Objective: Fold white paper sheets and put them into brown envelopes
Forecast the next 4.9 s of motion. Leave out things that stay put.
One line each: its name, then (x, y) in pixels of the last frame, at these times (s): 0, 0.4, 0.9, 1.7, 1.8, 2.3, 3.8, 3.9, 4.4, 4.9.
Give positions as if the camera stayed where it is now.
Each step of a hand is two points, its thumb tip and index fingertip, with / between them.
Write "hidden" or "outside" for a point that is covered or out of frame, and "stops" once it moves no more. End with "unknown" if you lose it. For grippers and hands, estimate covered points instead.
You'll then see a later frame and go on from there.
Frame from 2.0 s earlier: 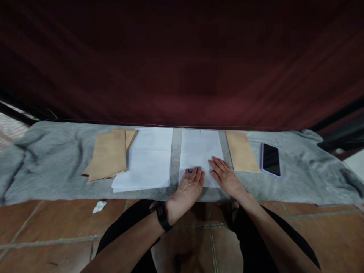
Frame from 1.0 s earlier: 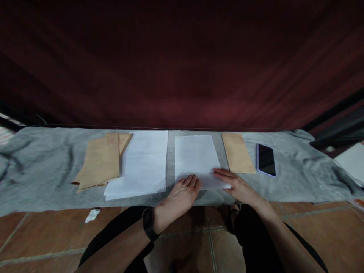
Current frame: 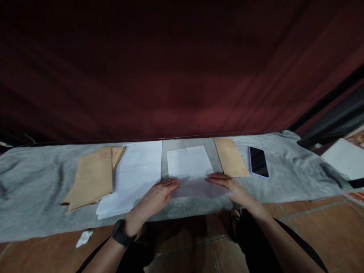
white paper sheet: (193, 174) (192, 175) (192, 174) (190, 166) (190, 168) (193, 171) (191, 164) stops
left hand: (166, 193)/(182, 186) (167, 189)/(179, 181) (172, 189)/(178, 186) (176, 176)/(177, 181) (175, 178)/(177, 182) (173, 182)/(180, 181) (173, 163)/(171, 163) stops
right hand: (216, 190)/(207, 182) (213, 185)/(206, 176) (212, 181)/(208, 178) (209, 170)/(210, 177) (209, 171)/(214, 181) (211, 178)/(206, 178) (210, 165)/(212, 167) (210, 165)/(212, 167) (203, 163)/(203, 154) (193, 171)/(193, 160)

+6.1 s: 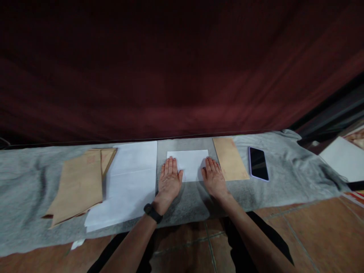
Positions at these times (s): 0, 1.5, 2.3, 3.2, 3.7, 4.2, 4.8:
white paper sheet: (188, 165) (188, 166) (192, 179) (190, 180) (189, 175) (198, 173) (190, 176)
left hand: (180, 171)/(175, 160) (171, 176)/(171, 161) (177, 190)/(177, 177) (174, 180)/(175, 172) (171, 170)/(168, 161) (183, 181)/(181, 169) (179, 187)/(172, 171)
right hand: (203, 170)/(205, 159) (200, 172)/(199, 162) (191, 182)/(190, 169) (204, 181)/(206, 168) (206, 186)/(194, 173) unknown

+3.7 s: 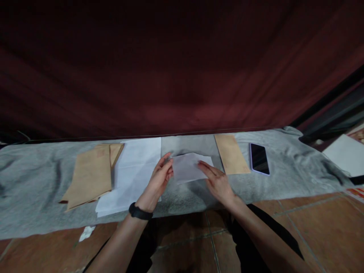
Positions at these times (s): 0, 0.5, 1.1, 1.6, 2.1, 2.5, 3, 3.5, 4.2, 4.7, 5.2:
white paper sheet: (192, 167) (200, 165) (193, 169) (192, 172) (192, 171) (192, 172) (191, 172) (192, 172) (192, 171) (192, 172) (192, 168)
left hand: (175, 161)/(172, 154) (186, 171)/(184, 161) (182, 179)/(175, 165) (178, 181)/(175, 169) (198, 198)/(198, 181) (191, 199)/(194, 185) (181, 201)/(192, 189) (183, 199)/(194, 188) (185, 193)/(193, 184) (184, 189)/(187, 184) (181, 174)/(182, 175)

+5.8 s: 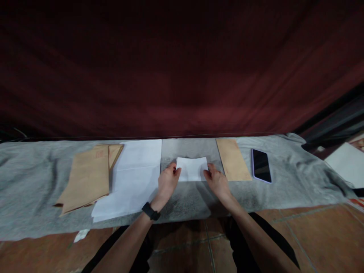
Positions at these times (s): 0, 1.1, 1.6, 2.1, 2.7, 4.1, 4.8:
left hand: (179, 169)/(178, 171) (195, 172)/(195, 161) (190, 174)/(185, 161) (185, 174)/(181, 162) (185, 175)/(181, 162) (194, 181)/(197, 170) (191, 179)/(191, 167)
right hand: (206, 172)/(207, 167) (195, 176)/(192, 165) (200, 173)/(202, 162) (207, 173)/(208, 161) (196, 174)/(197, 162) (194, 175)/(193, 164) (206, 174)/(206, 163)

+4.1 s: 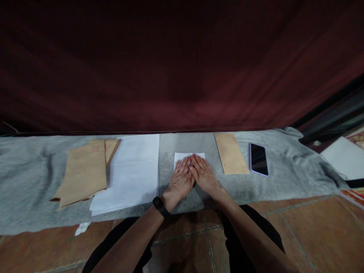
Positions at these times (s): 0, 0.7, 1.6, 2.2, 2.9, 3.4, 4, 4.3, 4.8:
left hand: (192, 175)/(195, 164) (189, 173)/(189, 161) (189, 173)/(190, 161) (189, 174)/(189, 161) (189, 174)/(189, 161) (189, 173)/(190, 161) (193, 170)/(191, 158) (192, 170)/(193, 159) (183, 167)/(181, 155)
right hand: (192, 169)/(191, 158) (204, 167)/(204, 157) (197, 167)/(198, 156) (202, 167)/(202, 157) (193, 166)/(191, 157) (200, 165)/(198, 154) (203, 164)/(202, 154) (196, 166)/(193, 156) (201, 165)/(201, 154)

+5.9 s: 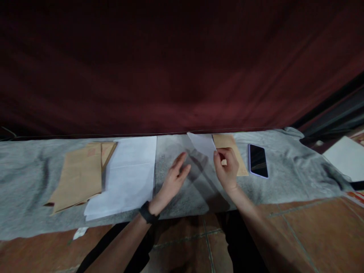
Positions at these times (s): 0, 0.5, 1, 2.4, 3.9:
white paper sheet: (203, 145) (188, 168) (190, 172) stops
left hand: (188, 166)/(187, 154) (186, 170)/(186, 168) (182, 170)/(181, 163) (191, 185)/(191, 170) (190, 187)/(184, 169)
right hand: (215, 154)/(212, 154) (195, 169)/(190, 161) (202, 164)/(200, 154) (190, 179)/(189, 165) (190, 181)/(187, 169)

